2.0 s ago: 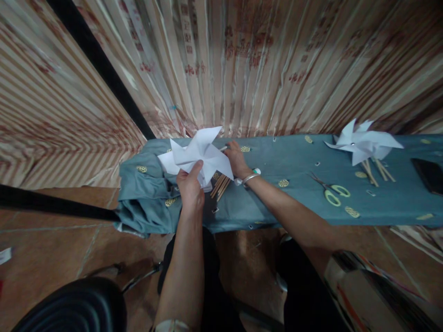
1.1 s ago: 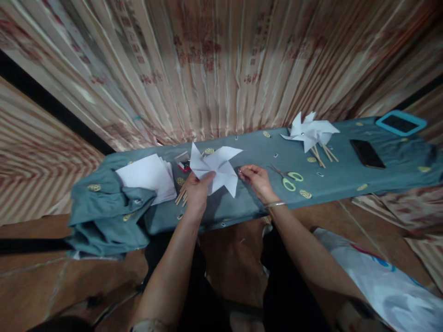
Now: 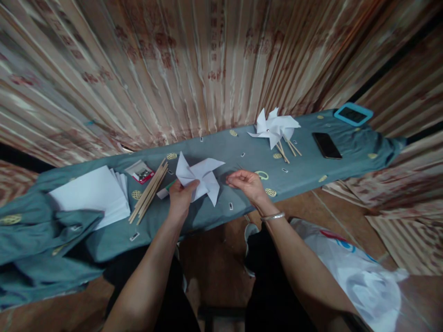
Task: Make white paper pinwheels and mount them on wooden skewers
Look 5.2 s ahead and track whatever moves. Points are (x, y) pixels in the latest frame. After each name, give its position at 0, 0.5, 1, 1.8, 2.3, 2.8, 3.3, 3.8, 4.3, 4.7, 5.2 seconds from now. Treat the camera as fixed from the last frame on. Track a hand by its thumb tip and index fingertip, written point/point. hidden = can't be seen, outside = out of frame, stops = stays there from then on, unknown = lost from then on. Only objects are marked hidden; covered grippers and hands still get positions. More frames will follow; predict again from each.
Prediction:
white paper pinwheel without a stick: (200, 179) (199, 178) (198, 178) (198, 179) (199, 179) (200, 180) (203, 180) (209, 181) stops
small metal thumbtack: (228, 178) (229, 182) hidden hidden hidden hidden (230, 178) (216, 187) (213, 184) stops
left hand: (201, 180)/(194, 178) (201, 180)/(195, 177) (200, 180)/(194, 178) (200, 180)/(194, 177) (200, 181)/(194, 178) (201, 182)/(195, 179) (204, 182)/(199, 178) (208, 182)/(205, 179) (212, 184)/(210, 181) stops
right hand: (225, 179)/(230, 179) (227, 185)/(230, 184) (230, 187)/(228, 188) (230, 186)/(226, 187) (234, 187)/(231, 184) (231, 188)/(228, 190) (227, 181)/(229, 179) (217, 189)/(218, 188) (215, 185)/(215, 186) stops

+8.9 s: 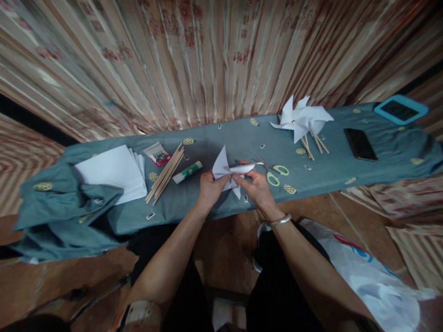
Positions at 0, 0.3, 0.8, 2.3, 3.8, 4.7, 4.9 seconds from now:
right hand: (233, 175)/(233, 175) (233, 176)/(232, 174) (232, 176)/(232, 172) (232, 175)/(240, 163) (235, 176)/(244, 160) stops

